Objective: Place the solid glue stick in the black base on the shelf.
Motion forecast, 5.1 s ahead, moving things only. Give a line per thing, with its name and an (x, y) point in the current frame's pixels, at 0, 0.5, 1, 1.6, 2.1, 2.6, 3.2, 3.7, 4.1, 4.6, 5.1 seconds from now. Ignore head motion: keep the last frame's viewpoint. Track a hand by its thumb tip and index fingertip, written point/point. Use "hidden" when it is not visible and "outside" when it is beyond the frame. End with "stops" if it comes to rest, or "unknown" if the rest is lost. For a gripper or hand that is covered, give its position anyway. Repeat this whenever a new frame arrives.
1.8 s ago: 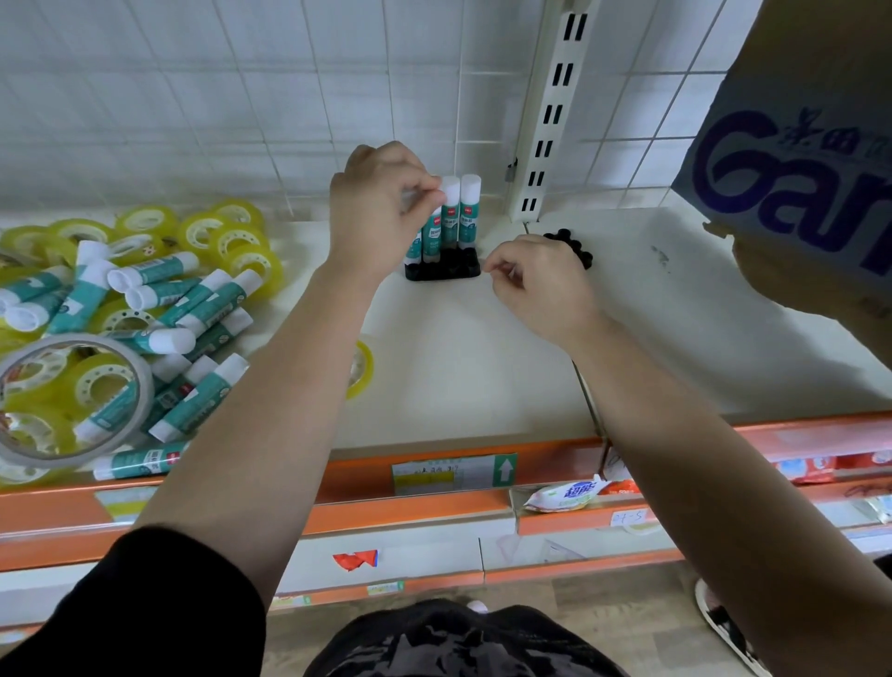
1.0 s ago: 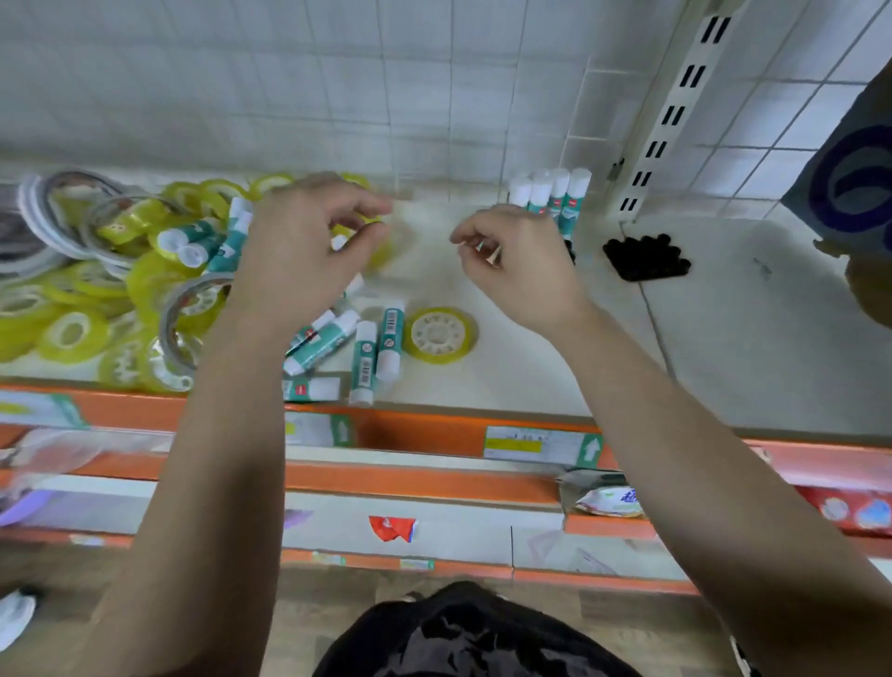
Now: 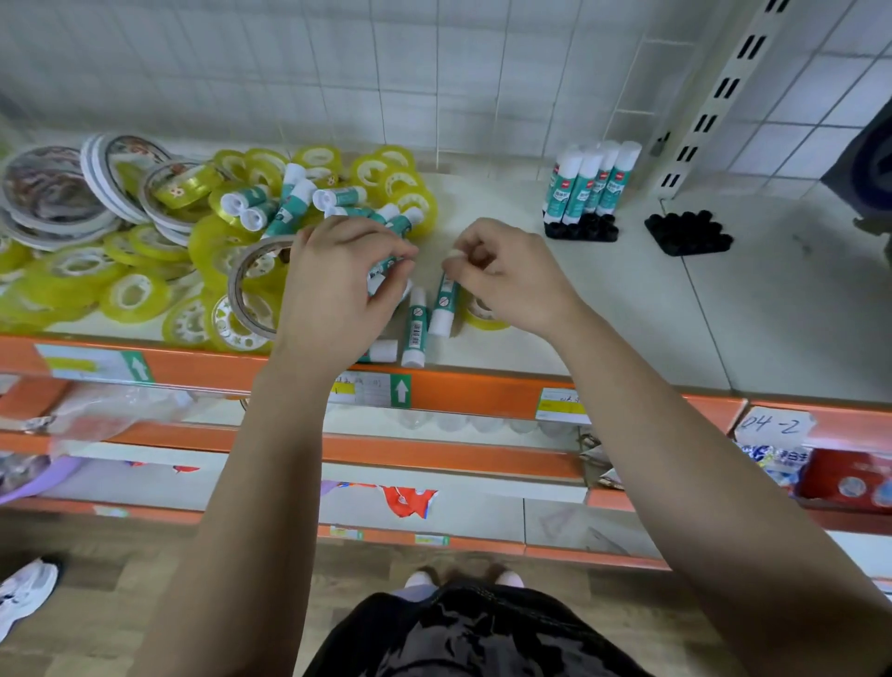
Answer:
green and white glue stick: (446, 297) (502, 253) (543, 242) (586, 254) (613, 238) (645, 196) (607, 188) stops
green and white glue stick: (415, 328) (421, 331) (435, 291) (502, 237) (540, 216) (558, 181) (531, 190) (535, 191) (534, 189) (534, 192) (565, 177)
left hand: (406, 259)/(414, 253) (435, 294)/(422, 289) (452, 288)/(443, 264) (512, 218)/(524, 182) (552, 196)/(566, 163) (569, 164)/(582, 134) (541, 180)/(543, 147) (543, 179)/(545, 147) (544, 179)/(545, 146) (543, 181)/(544, 147) (574, 156)/(567, 124)
right hand: (446, 260)/(456, 261) (499, 214)/(508, 215) (530, 261)/(544, 223) (582, 276)/(580, 236) (618, 228)/(631, 210) (644, 190)/(661, 167) (617, 179)/(625, 160) (607, 179)/(611, 163) (614, 167)/(615, 161) (611, 164)/(615, 154) (634, 173)/(627, 151)

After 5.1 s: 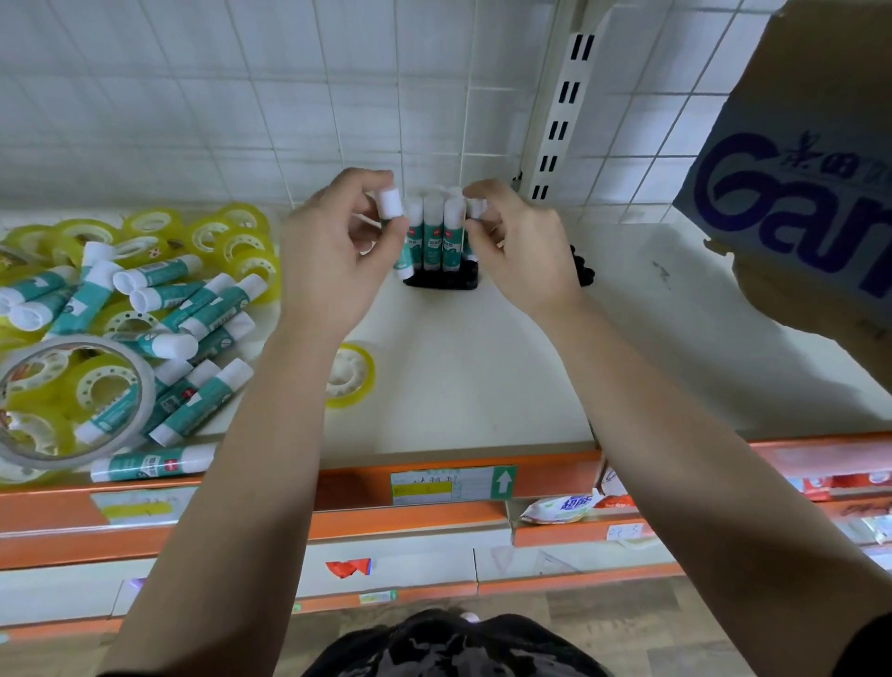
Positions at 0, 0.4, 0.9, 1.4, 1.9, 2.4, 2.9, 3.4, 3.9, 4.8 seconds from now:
green and white glue stick: (397, 235) (479, 204) (480, 225) (475, 230) stops
green and white glue stick: (153, 463) (153, 463) (153, 463) (153, 463) (153, 463) (153, 463) (153, 463) (153, 463) (160, 466) (319, 361)
green and white glue stick: (201, 402) (201, 402) (201, 402) (201, 402) (201, 402) (201, 402) (201, 402) (201, 402) (201, 402) (222, 385)
left hand: (399, 214)/(389, 180) (493, 192)/(478, 158) (494, 218)/(480, 191) (488, 231)/(474, 204) (480, 232)/(477, 201) (480, 239)/(473, 204) (406, 234)/(405, 213) (183, 339)/(191, 321) (104, 409)/(113, 388) (216, 399)/(206, 389)
right hand: (479, 220)/(471, 198) (523, 256)/(512, 247) (522, 265)/(509, 255) (523, 264)/(511, 253) (521, 263)/(508, 252) (519, 265)/(508, 255) (482, 235)/(469, 227) (284, 316)/(279, 314) (181, 455)/(205, 446) (339, 318)/(337, 318)

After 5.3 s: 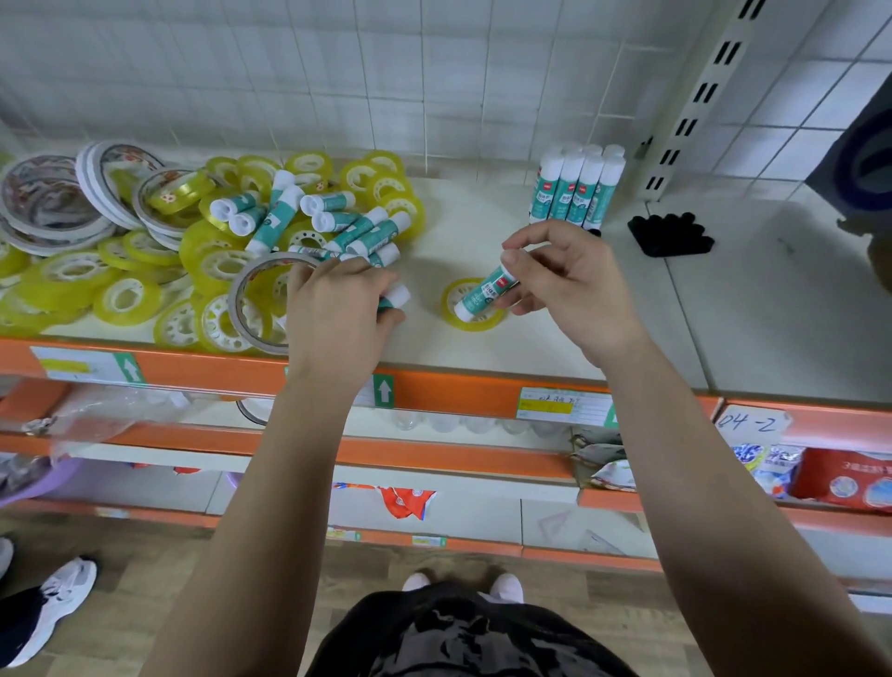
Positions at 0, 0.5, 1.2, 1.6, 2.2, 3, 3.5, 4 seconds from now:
green and white glue stick: (489, 290) (532, 281) (605, 255) (603, 211) (572, 188) (550, 197) (548, 198) (554, 207)
green and white glue stick: (386, 299) (438, 274) (520, 210) (516, 185) (496, 196) (488, 199) (486, 201) (501, 205)
left hand: (389, 315)/(382, 293) (448, 268)/(449, 250) (528, 203)/(548, 170) (518, 159)/(543, 145) (496, 172)/(515, 154) (489, 175)/(506, 154) (487, 178)/(507, 155) (515, 177)/(520, 161)
right hand: (505, 256)/(507, 253) (554, 245)/(539, 241) (608, 237)/(610, 208) (628, 198)/(617, 180) (587, 174)/(588, 156) (561, 182)/(556, 170) (557, 185)/(553, 166) (575, 203)/(558, 160)

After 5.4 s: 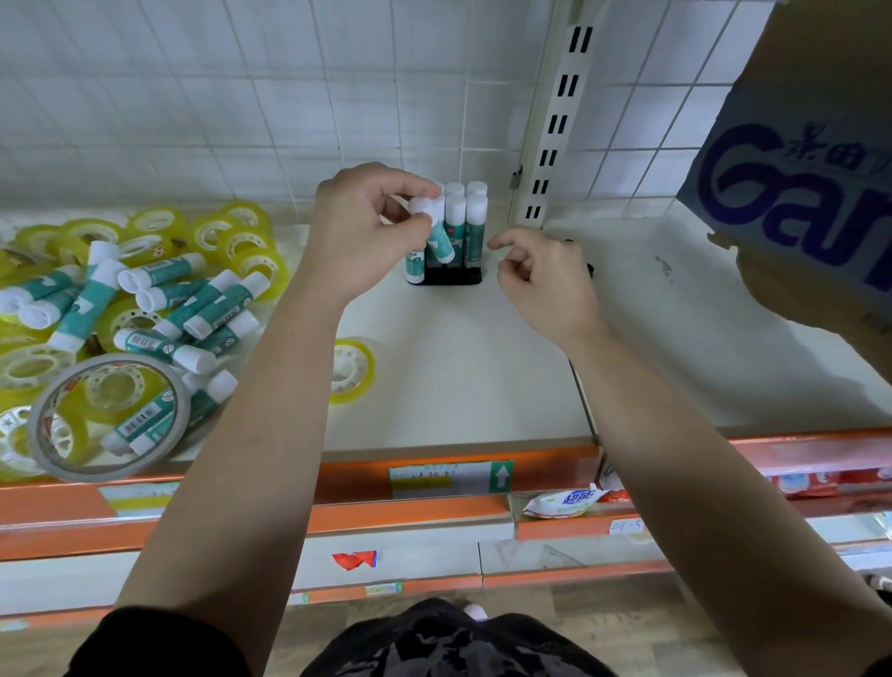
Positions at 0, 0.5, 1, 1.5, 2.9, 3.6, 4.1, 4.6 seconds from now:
green and white glue stick: (227, 306) (227, 306) (227, 306) (227, 306) (227, 306) (230, 308) (272, 290) (345, 288)
left hand: (427, 219)/(438, 197) (453, 213)/(443, 202) (459, 210)/(441, 204) (453, 206)/(439, 212) (187, 273)/(200, 272) (148, 271)/(164, 270) (213, 269)/(222, 270) (268, 289)/(263, 294)
right hand: (512, 264)/(492, 249) (512, 265)/(493, 248) (513, 264)/(494, 247) (510, 264)/(490, 249) (297, 266)/(289, 263) (261, 290)/(251, 276) (298, 272)/(301, 261) (356, 259)/(366, 264)

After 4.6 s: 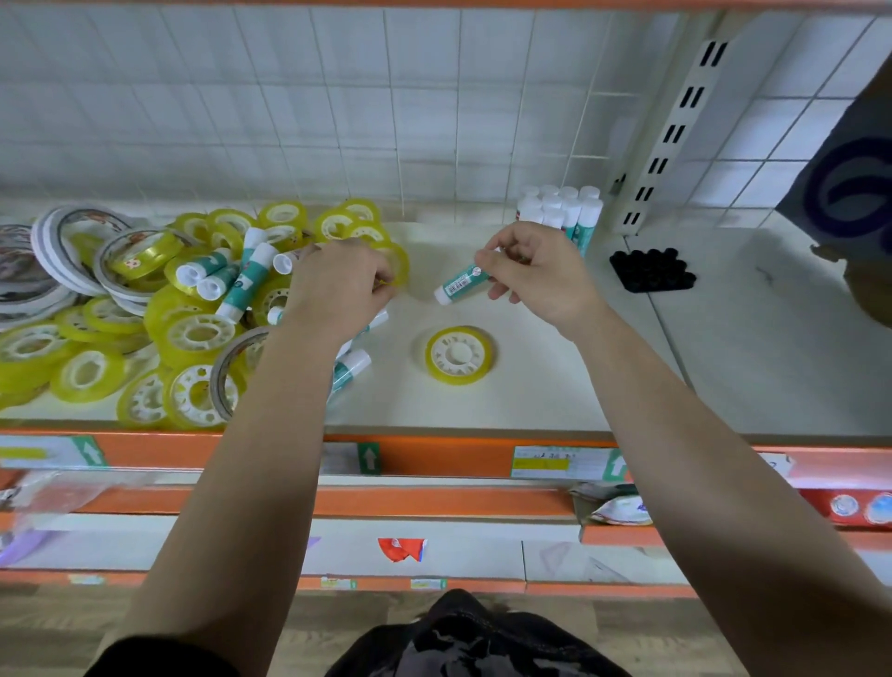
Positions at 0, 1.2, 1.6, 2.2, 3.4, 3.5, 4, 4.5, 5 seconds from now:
green and white glue stick: (467, 281) (563, 271) (598, 268) (600, 264) (573, 246) (572, 246) (571, 249) (580, 257) (580, 257)
green and white glue stick: hidden (493, 267) (516, 265) (512, 265) (505, 264) (505, 265) (515, 262) (563, 249) (604, 238)
left hand: (390, 279)/(384, 283) (508, 227)/(503, 212) (542, 229)/(532, 216) (536, 231)/(532, 219) (529, 232)/(522, 215) (529, 231)/(522, 216) (534, 227)/(533, 211) (583, 216)/(581, 207) (635, 205)/(610, 203)
right hand: (477, 254)/(486, 259) (574, 252)/(584, 254) (602, 243)/(613, 236) (605, 242)/(617, 242) (578, 223)/(587, 210) (575, 224)/(583, 214) (572, 223)/(582, 213) (606, 253)/(606, 206) (630, 281)/(619, 272)

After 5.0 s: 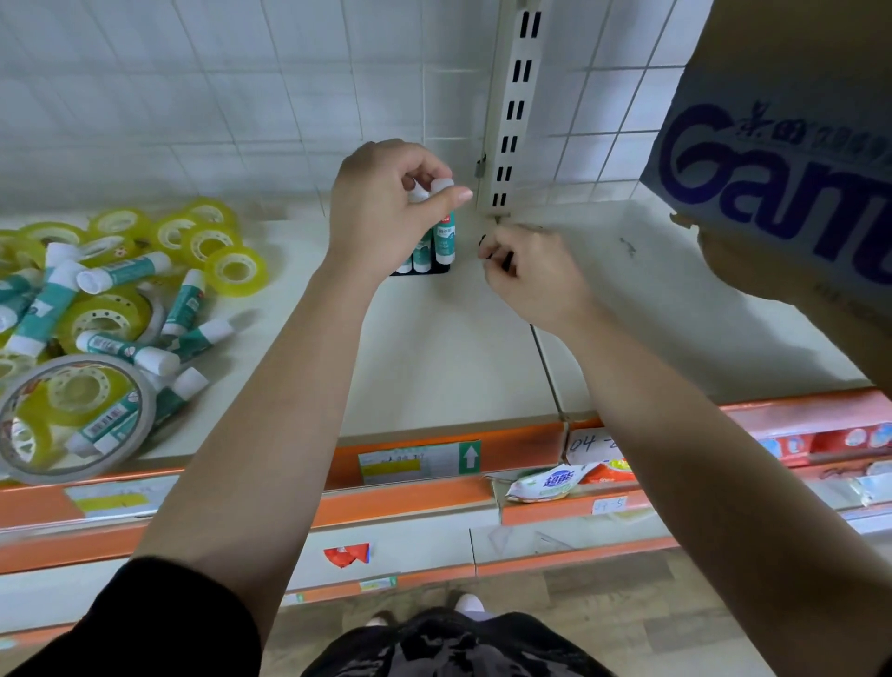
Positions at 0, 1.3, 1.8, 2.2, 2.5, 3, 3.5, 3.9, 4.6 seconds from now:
green and white glue stick: (423, 246) (423, 246) (423, 246) (423, 246) (423, 246) (398, 232) (391, 229) stops
green and white glue stick: (445, 223) (442, 233) (442, 233) (442, 232) (442, 233) (416, 225) (409, 217) stops
green and white glue stick: (198, 341) (198, 341) (198, 341) (198, 341) (198, 341) (198, 341) (198, 341) (198, 341) (222, 312)
black plastic glue stick base: (420, 269) (420, 269) (420, 269) (420, 269) (420, 269) (396, 262) (377, 261) stops
left hand: (465, 187)/(446, 187) (460, 205)/(444, 205) (445, 208)/(435, 208) (453, 211)/(436, 204) (455, 213)/(426, 193) (418, 204)/(399, 190) (304, 222)/(304, 212) (135, 265)/(149, 257) (138, 259)/(152, 254)
right hand: (493, 265)/(483, 256) (485, 269)/(484, 269) (489, 270)/(487, 272) (486, 271)/(484, 273) (484, 270)/(481, 271) (482, 268)/(479, 269) (359, 250)/(360, 251) (221, 318)/(219, 308) (249, 307)/(248, 295)

